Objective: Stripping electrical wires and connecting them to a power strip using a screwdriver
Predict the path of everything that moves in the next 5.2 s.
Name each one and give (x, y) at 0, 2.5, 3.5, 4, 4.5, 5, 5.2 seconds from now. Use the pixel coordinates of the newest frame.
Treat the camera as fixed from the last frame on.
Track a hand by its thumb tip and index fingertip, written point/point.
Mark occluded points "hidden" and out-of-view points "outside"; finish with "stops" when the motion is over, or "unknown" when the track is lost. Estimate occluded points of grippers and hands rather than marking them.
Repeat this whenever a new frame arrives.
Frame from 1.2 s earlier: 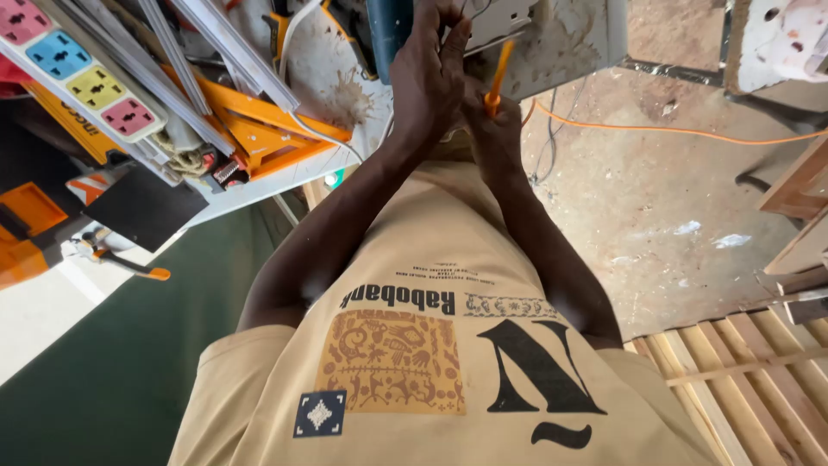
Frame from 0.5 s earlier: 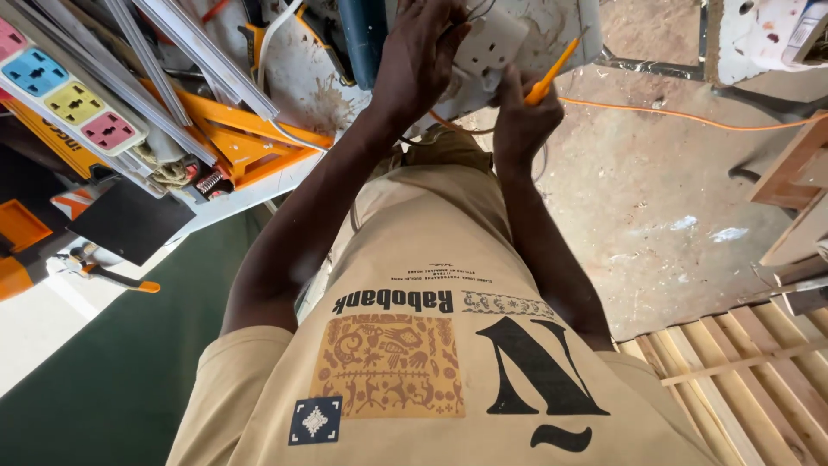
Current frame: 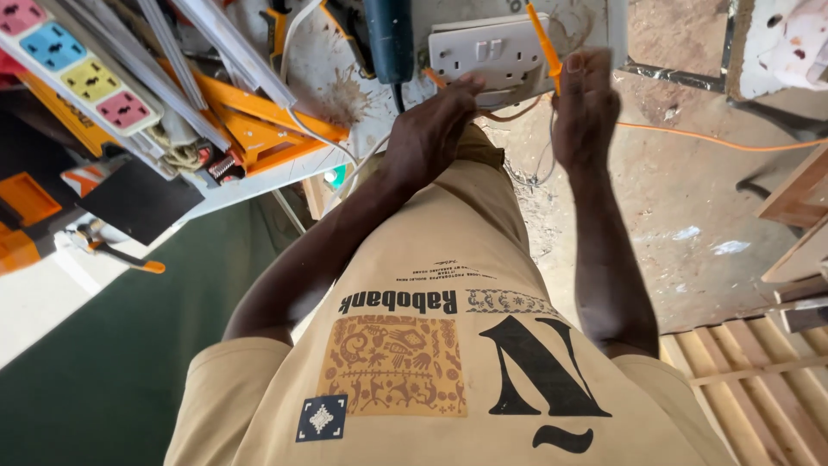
orange tester screwdriver: (549, 52) outside outside outside outside outside outside
white double wall socket: (489, 60) (479, 25) stops
white power cord: (352, 168) (340, 159) (355, 147) (358, 145) (329, 121) (339, 121) (339, 117)
left hand: (473, 111)/(474, 112) (442, 100)/(458, 95) (448, 90)/(467, 80) (456, 84)/(468, 74) (417, 69)/(430, 59) (420, 66)/(423, 70) (413, 69)/(431, 60)
right hand: (576, 62)/(570, 70) outside outside outside outside outside outside

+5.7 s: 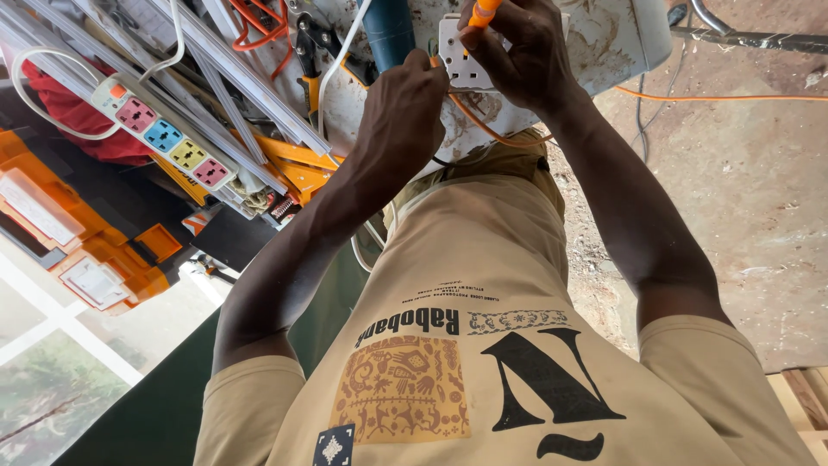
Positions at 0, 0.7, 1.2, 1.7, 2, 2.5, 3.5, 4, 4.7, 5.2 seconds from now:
left hand: (413, 107)/(430, 103) (429, 84)/(431, 96) (440, 88)/(433, 104) (448, 76)/(449, 71) (446, 65)/(452, 62) (454, 74)/(460, 69) (460, 70)/(459, 78) (477, 86)/(480, 79) (471, 80)/(476, 73) (443, 93)/(458, 77)

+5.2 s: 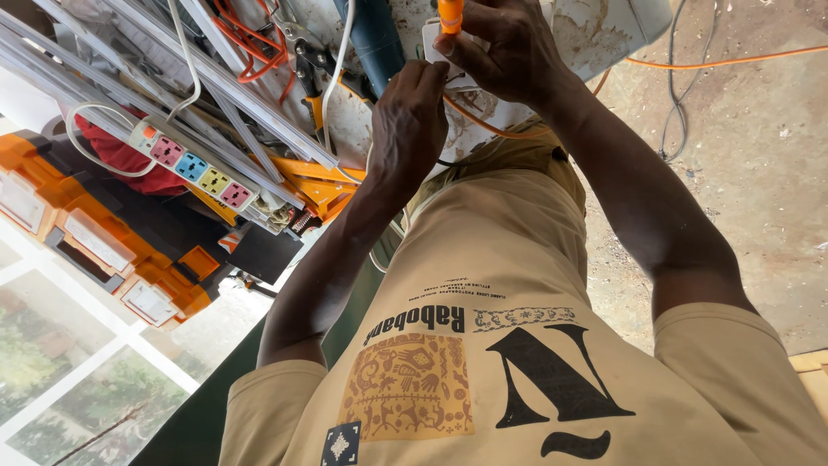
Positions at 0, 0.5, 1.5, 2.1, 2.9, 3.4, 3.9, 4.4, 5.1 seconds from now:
orange tester screwdriver: (449, 19) (441, 25) (438, 33) (435, 46) (440, 66) (402, 19) (514, 19) (486, 12) outside
white double wall socket: (450, 67) (450, 67) (450, 67) (450, 67) (450, 67) (450, 67) (473, 59) (486, 69) (487, 62)
white power cord: (376, 259) (366, 161) (375, 156) (388, 160) (396, 151) (408, 144) (397, 177) stops
left hand: (432, 93)/(444, 76) (428, 96)/(438, 90) (440, 92)/(441, 94) (441, 94)/(448, 93) (446, 88)/(449, 89) (466, 86)/(463, 77) (387, 119)/(354, 95) (317, 202)/(305, 202) (361, 212)/(347, 203)
right hand: (440, 40)/(455, 38) (426, 50)/(436, 38) (419, 64)/(431, 54) (416, 67)/(424, 57) (423, 90)/(434, 68) (400, 56)/(418, 37) (514, 37)/(519, 35) (473, 47)/(498, 17) outside/(645, 3)

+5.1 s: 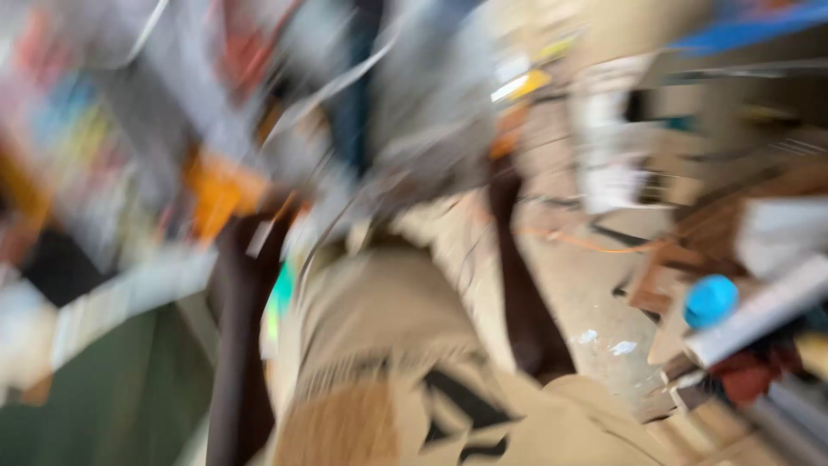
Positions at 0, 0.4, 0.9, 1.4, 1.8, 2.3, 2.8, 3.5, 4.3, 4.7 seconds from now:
orange tester screwdriver: (507, 132) (538, 131) (515, 122) (521, 153) (470, 147) (451, 161) (434, 183) (449, 185) (430, 187) (420, 183)
white power cord: (342, 201) (342, 201) (342, 201) (342, 201) (342, 201) (342, 201) (342, 201) (364, 184) (368, 183) (386, 170)
left hand: (289, 225)/(273, 214) (298, 170)/(288, 165) (292, 179)/(284, 175) (290, 190)/(282, 185) (298, 189)/(287, 189) (308, 183)/(299, 182) (320, 183)/(311, 181) (343, 186)/(334, 178) (356, 188)/(353, 183) (386, 177)/(373, 153)
right hand: (498, 152)/(496, 161) (525, 134)/(519, 131) (502, 133)/(502, 135) (551, 129)/(510, 157) (500, 132)/(470, 149) (470, 163)/(443, 175) (447, 202)/(423, 188) (487, 209)/(454, 170) (461, 206)/(434, 190) (446, 201)/(422, 180)

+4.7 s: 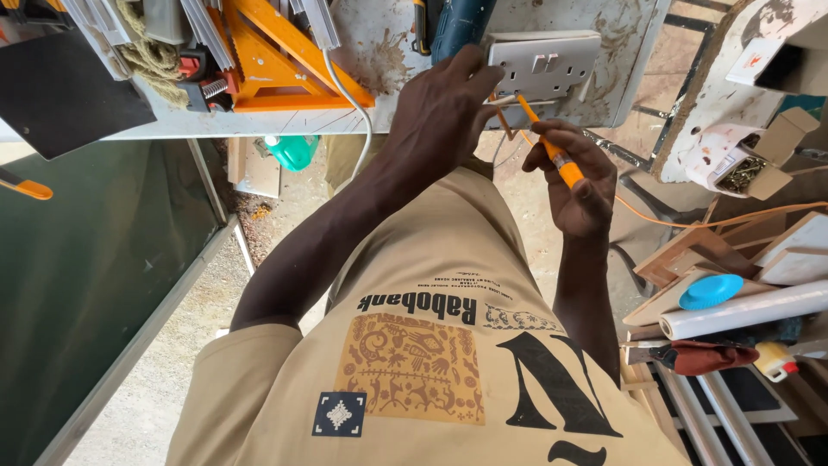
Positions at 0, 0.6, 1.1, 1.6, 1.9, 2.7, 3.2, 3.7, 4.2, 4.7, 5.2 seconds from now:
orange tester screwdriver: (549, 145) (551, 130) (558, 132) (534, 107) (528, 96) (602, 146) (577, 120) (309, 77) (305, 120) (274, 110) (227, 278)
white double wall socket: (543, 69) (545, 67) (545, 57) (538, 56) (538, 56) (554, 61) (512, 95) stops
white power cord: (497, 102) (351, 126) (338, 100) (190, 303) stops
left hand: (498, 114)/(497, 79) (476, 92)/(504, 45) (479, 89)/(503, 53) (588, 224)/(650, 152) (585, 219)/(647, 108) (531, 89)/(568, 41) outside outside (237, 175)/(152, 73) (243, 199)/(232, 109) (96, 72)/(242, 83)
right hand: (579, 184)/(548, 137) (591, 161)/(566, 99) (591, 167)/(571, 100) (581, 169)/(573, 112) (581, 170)/(574, 108) (664, 173)/(607, 129) (660, 166)/(583, 111) (260, 80)/(258, 16) (190, 58)/(218, 67) (227, 86)/(230, 28) (341, 442)/(253, 236)

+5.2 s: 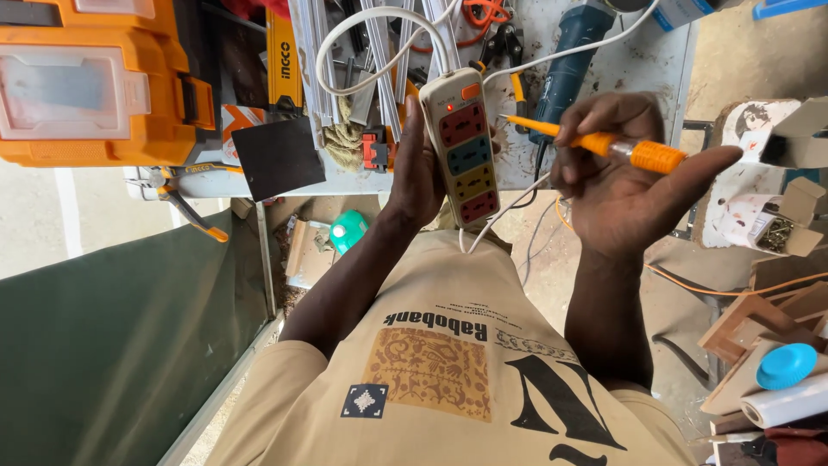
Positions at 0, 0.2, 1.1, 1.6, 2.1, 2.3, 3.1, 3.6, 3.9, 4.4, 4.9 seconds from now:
orange tester screwdriver: (595, 141) (571, 142) (565, 127) (563, 133) (552, 159) (559, 159) (541, 144) (549, 162) (534, 166) (539, 160) (541, 177)
power strip with colored sockets: (464, 150) (464, 149) (462, 151) (457, 150) (438, 139) (436, 137) (446, 145) (434, 139) (438, 144) (437, 145) (428, 140)
left hand: (411, 102)/(486, 110) (413, 108)/(475, 99) (439, 118)/(459, 123) (420, 115)/(464, 99) (377, 100)/(446, 95) (380, 103)/(446, 94) (405, 114)/(442, 90) (374, 111)/(439, 98) (379, 116)/(443, 101) (379, 121)/(438, 100) (368, 116)/(433, 98)
right hand: (727, 162)/(589, 133) (687, 161)/(563, 140) (666, 112)/(568, 121) (668, 131)/(570, 135) (651, 160)/(551, 167) (661, 164)/(556, 167) (629, 131)/(544, 142) (648, 166)/(549, 172) (623, 166)/(533, 174) (633, 159)/(544, 170) (629, 181)/(538, 186)

